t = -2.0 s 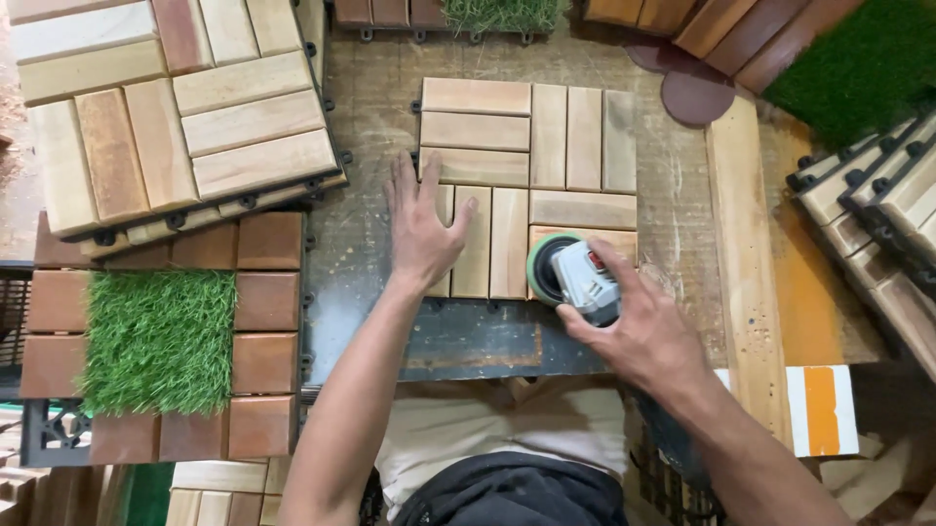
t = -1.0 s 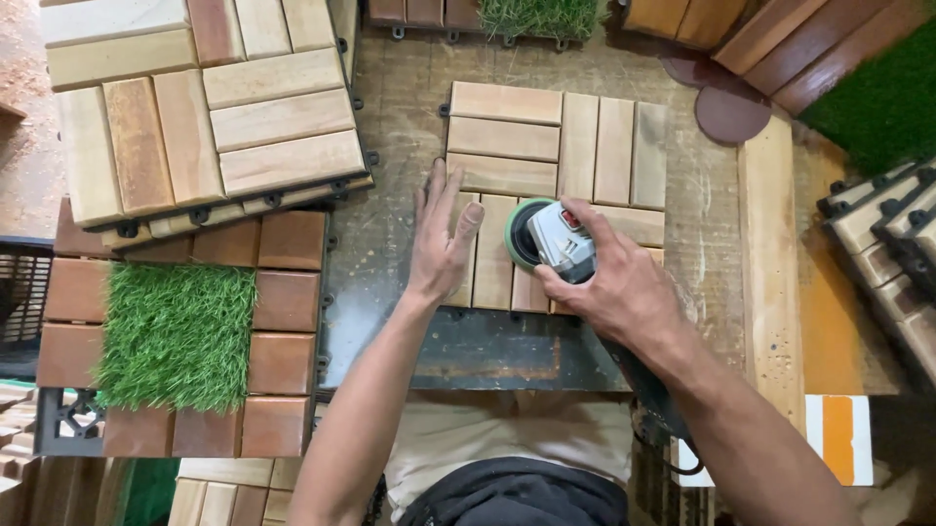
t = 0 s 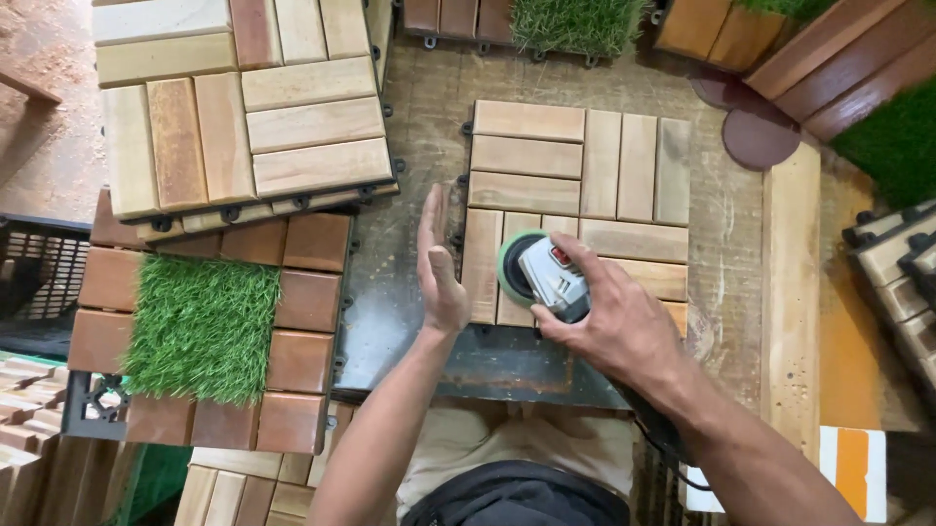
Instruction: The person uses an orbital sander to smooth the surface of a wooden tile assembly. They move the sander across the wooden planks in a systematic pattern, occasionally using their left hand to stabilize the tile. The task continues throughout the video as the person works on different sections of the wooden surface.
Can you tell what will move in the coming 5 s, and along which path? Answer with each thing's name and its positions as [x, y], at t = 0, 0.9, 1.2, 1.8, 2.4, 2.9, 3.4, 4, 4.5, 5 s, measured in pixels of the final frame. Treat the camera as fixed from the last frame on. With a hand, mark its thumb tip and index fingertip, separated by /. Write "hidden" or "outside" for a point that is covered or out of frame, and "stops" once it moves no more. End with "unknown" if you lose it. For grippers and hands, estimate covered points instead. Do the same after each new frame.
orbital sander with green pad: [573, 304] [586, 201] [528, 193] [680, 169] [666, 151] [550, 135] [582, 140] [713, 168] [700, 225] [592, 242]
left hand: [429, 253]/[431, 190] [533, 284]/[511, 243] [621, 321]/[597, 281] [705, 296]/[682, 286] [545, 192]/[530, 156] [492, 197]/[446, 156] [494, 199]/[464, 155] [500, 192]/[476, 156] [502, 189]/[476, 154] [476, 177]/[468, 150]
right hand: [532, 315]/[554, 236] [544, 188]/[596, 142] [488, 182]/[538, 135] [644, 146]/[714, 143] [631, 121]/[706, 111] [503, 114]/[573, 88] [540, 124]/[609, 96] [676, 136]/[750, 127] [650, 206]/[716, 193] [548, 232]/[609, 203]

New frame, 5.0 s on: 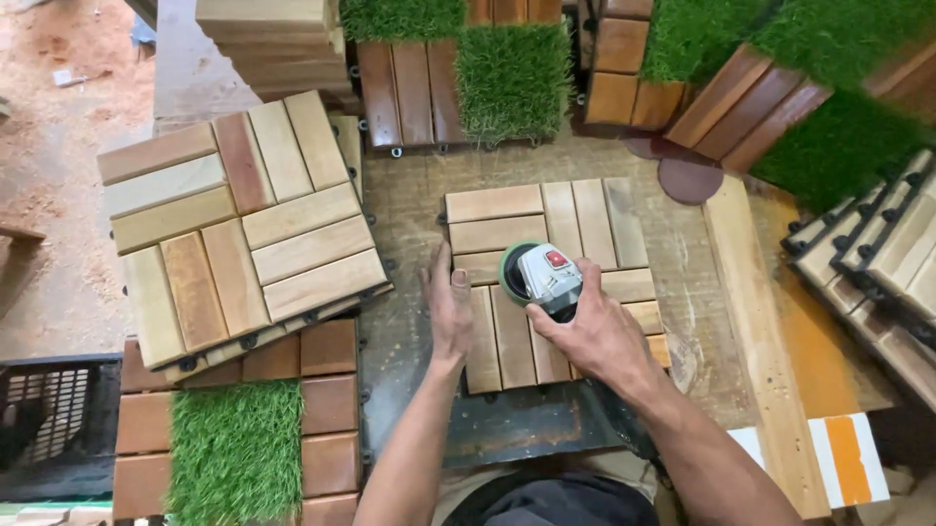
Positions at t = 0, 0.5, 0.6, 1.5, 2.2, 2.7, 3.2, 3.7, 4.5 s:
orbital sander with green pad: [567, 307] [619, 334] [653, 326] [668, 230] [713, 367] [659, 403] [603, 345] [580, 309] [562, 298]
left hand: [458, 269]/[446, 241] [477, 274]/[448, 241] [487, 280]/[452, 247] [486, 277]/[468, 254] [486, 279]/[468, 254] [486, 279]/[471, 252] [485, 280]/[470, 252] [480, 280]/[466, 249] [451, 279]/[452, 248]
right hand: [528, 308]/[575, 269] [580, 339]/[622, 295] [615, 326]/[657, 282] [630, 214]/[665, 168] [664, 368]/[693, 303] [620, 417]/[630, 334] [566, 359]/[577, 285] [544, 323]/[554, 253] [525, 306]/[535, 239]

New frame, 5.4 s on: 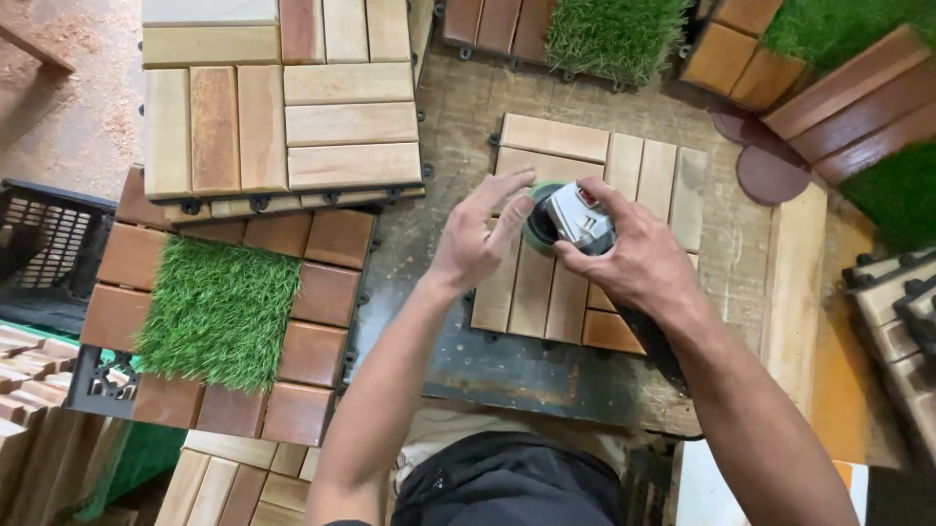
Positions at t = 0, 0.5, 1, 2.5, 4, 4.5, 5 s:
orbital sander with green pad: [598, 250] [574, 278] [571, 282] [587, 227] [658, 208] [569, 186] [660, 172]
left hand: [531, 203]/[536, 175] [520, 222]/[545, 209] [482, 204]/[499, 178] [462, 207]/[489, 175] [526, 232]/[510, 193] [509, 229]/[492, 199] [509, 228]/[505, 205]
right hand: [559, 251]/[582, 183] [537, 286]/[553, 218] [536, 289]/[543, 222] [550, 227]/[566, 165] [621, 186]/[666, 138] [531, 170]/[567, 114] [630, 147]/[670, 101]

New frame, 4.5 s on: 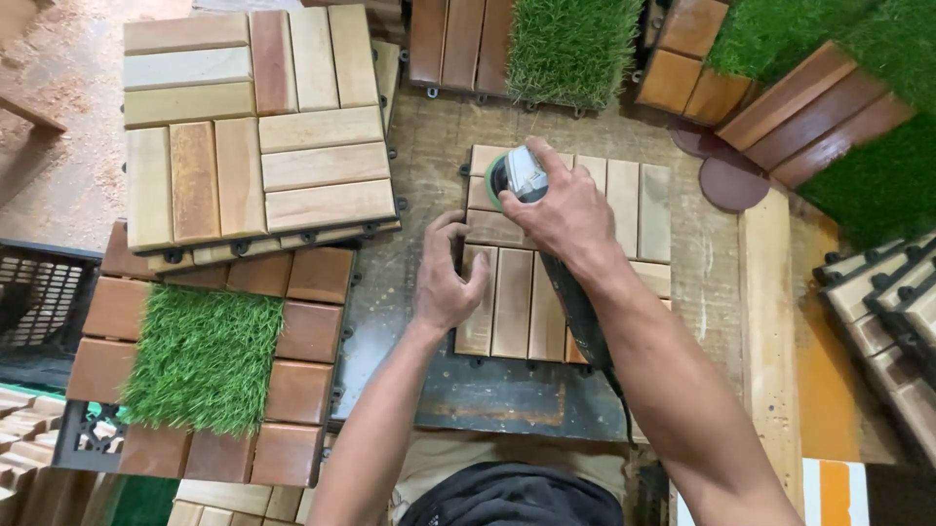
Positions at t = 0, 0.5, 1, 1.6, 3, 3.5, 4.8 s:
orbital sander with green pad: [538, 210] [624, 191] [693, 208] [546, 184] [697, 215] [597, 193] [683, 202]
left hand: [486, 255]/[468, 227] [486, 254]/[481, 233] [494, 252]/[479, 221] [522, 256]/[459, 203] [524, 257]/[468, 207] [521, 258]/[465, 206] [500, 251]/[464, 211]
right hand: [500, 198]/[530, 144] [593, 170]/[627, 125] [670, 178]/[715, 143] [508, 167]/[539, 118] [666, 186]/[712, 149] [564, 172]/[601, 126] [657, 172]/[701, 137]

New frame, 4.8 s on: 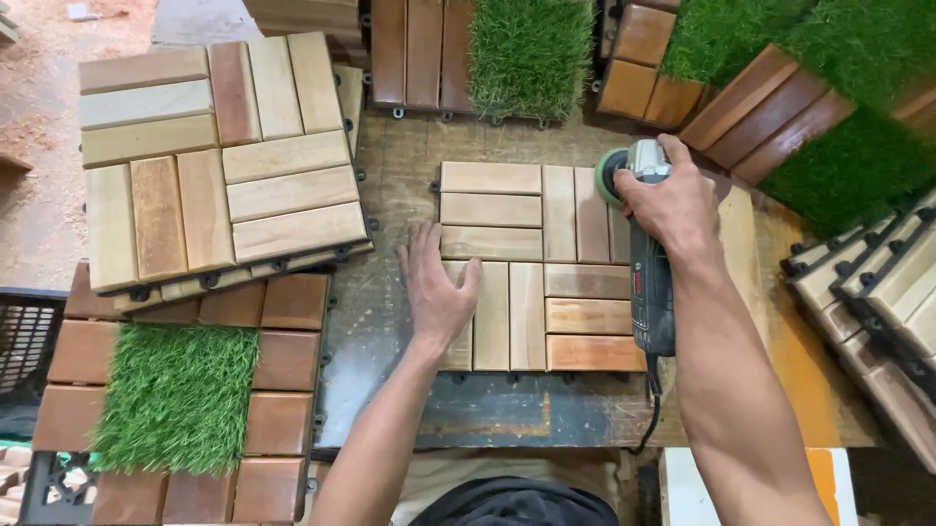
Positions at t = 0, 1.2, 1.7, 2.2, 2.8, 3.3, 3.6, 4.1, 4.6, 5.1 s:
orbital sander with green pad: [649, 205] [621, 201] [633, 226] [514, 223] [605, 215] [647, 225] [560, 227] [527, 252] [662, 248] [590, 257]
left hand: [476, 264]/[438, 227] [478, 269]/[454, 233] [631, 316]/[634, 313] [527, 293]/[560, 317] [577, 277]/[618, 313] [617, 283]/[646, 321] [553, 293]/[593, 326] [533, 326]/[576, 314] [654, 311]/[678, 348] [639, 367]/[618, 367]
right hand: [622, 176]/[661, 140] [592, 178]/[628, 135] [602, 195]/[645, 158] [472, 221]/[518, 160] [574, 185]/[632, 178] [641, 172]/[681, 191] [541, 183]/[585, 182] [482, 241]/[536, 200] [636, 213]/[688, 211] [554, 236]/[616, 219]

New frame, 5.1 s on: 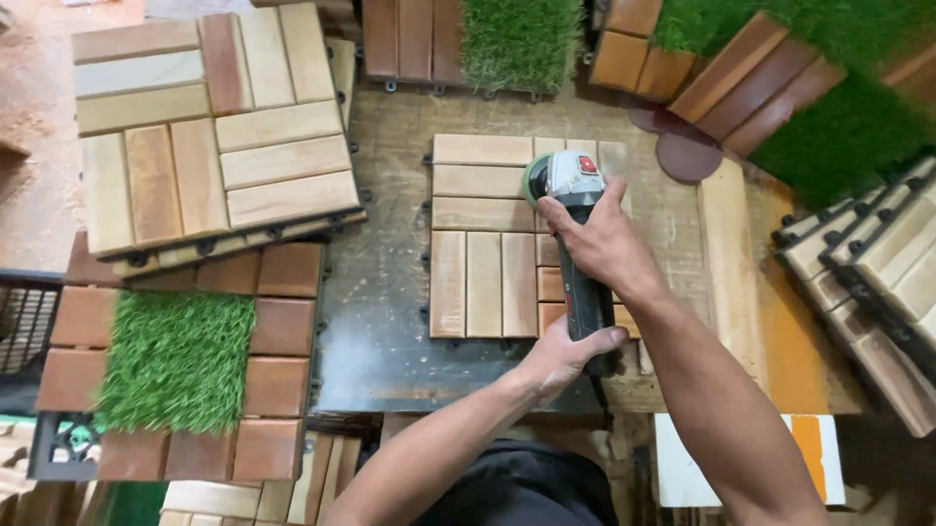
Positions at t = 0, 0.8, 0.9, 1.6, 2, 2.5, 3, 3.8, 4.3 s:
orbital sander with green pad: [578, 222] [527, 236] [551, 233] [654, 255] [568, 248] [529, 264] [644, 303] [555, 350] [518, 350]
left hand: [625, 330]/[606, 333] [607, 342]/[585, 346] [625, 342]/[601, 348] [690, 404]/[659, 378] [609, 379]/[589, 369] [596, 387]/[572, 380] [698, 453]/[670, 432] [640, 480]/[625, 468] [614, 466]/[612, 444]
right hand: [540, 197]/[603, 184] [486, 220]/[541, 190] [514, 214]/[570, 191] [625, 225]/[682, 217] [535, 229]/[593, 205] [492, 255]/[540, 215] [610, 281]/[662, 247] [515, 351]/[548, 291] [482, 363]/[509, 292]

